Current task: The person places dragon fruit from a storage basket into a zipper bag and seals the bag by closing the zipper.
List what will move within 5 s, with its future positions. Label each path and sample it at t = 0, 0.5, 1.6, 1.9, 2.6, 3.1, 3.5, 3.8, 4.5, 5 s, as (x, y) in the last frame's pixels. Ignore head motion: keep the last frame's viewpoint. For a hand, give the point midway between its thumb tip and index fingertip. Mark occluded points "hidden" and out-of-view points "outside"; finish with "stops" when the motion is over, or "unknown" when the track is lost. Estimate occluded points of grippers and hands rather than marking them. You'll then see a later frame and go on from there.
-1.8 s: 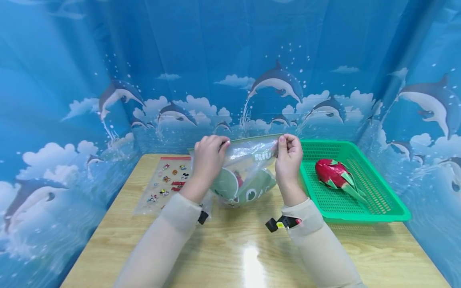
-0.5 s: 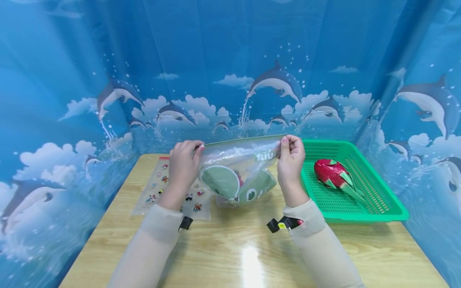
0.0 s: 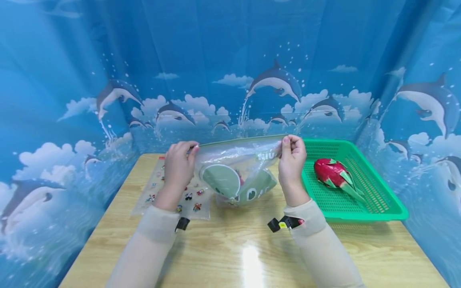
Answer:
left hand: (198, 145) (196, 145) (191, 144) (194, 151) (216, 176) (215, 175) (215, 173) (215, 170) (211, 165) (214, 165)
right hand: (285, 136) (284, 137) (285, 135) (284, 134) (282, 133) (280, 145) (257, 162) (254, 166) (262, 166) (268, 166)

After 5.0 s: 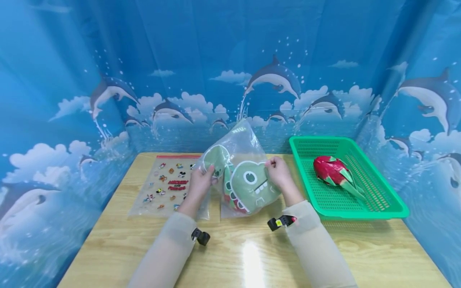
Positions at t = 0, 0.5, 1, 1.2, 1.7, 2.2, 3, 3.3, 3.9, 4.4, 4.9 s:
green dinosaur zipper bag containing dragon fruit: (241, 174) (244, 174) (247, 175) (248, 175) (248, 176) (251, 179) stops
left hand: (212, 164) (222, 167) (228, 171) (228, 170) (227, 172) (230, 178) (233, 182) (233, 182) (231, 183) (222, 180) (210, 179)
right hand: (267, 164) (272, 167) (275, 174) (274, 178) (276, 178) (277, 181) (279, 178) (278, 179) (277, 173) (266, 169) (250, 171)

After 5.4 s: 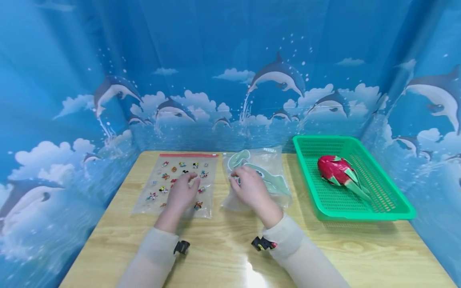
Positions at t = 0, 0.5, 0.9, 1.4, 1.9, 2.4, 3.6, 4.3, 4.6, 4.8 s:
Mickey print bag with red zipper: (178, 183) (178, 183) (178, 183) (179, 183) (180, 185) (182, 188) (181, 191) (181, 188) (185, 189) (186, 189)
left hand: (197, 176) (176, 176) (154, 181) (145, 188) (143, 192) (148, 196) (157, 186) (156, 178) (163, 181) (166, 183)
right hand: (230, 178) (214, 189) (203, 198) (199, 196) (204, 189) (206, 194) (210, 194) (208, 191) (203, 185) (199, 177)

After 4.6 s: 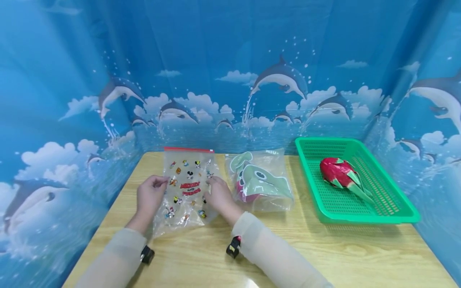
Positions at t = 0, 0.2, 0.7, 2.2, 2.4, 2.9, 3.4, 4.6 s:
Mickey print bag with red zipper: (187, 190) (189, 191) (193, 194) (192, 197) (192, 198) (191, 198) (190, 200) (191, 193)
left hand: (166, 182) (168, 184) (175, 185) (187, 180) (193, 172) (197, 170) (188, 171) (158, 161)
right hand: (205, 186) (201, 178) (205, 157) (206, 169) (203, 171) (197, 176) (194, 180) (207, 174)

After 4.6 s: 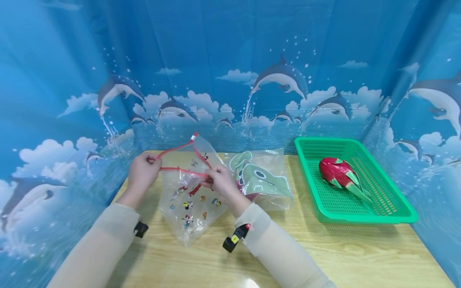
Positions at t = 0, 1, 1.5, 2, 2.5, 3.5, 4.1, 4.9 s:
Mickey print bag with red zipper: (190, 192) (180, 190) (189, 194) (194, 201) (199, 203) (183, 190) (196, 194) (203, 192)
left hand: (157, 160) (141, 150) (162, 156) (171, 168) (171, 177) (152, 151) (167, 155) (176, 160)
right hand: (206, 173) (206, 167) (205, 168) (202, 170) (202, 168) (206, 170) (208, 167) (216, 164)

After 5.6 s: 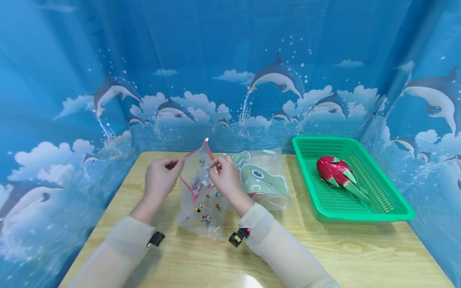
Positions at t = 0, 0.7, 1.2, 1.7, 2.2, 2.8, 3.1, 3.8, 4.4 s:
right hand: (210, 169) (220, 161) (238, 159) (272, 148) (309, 142) (327, 147) (328, 151) (329, 166) (329, 167)

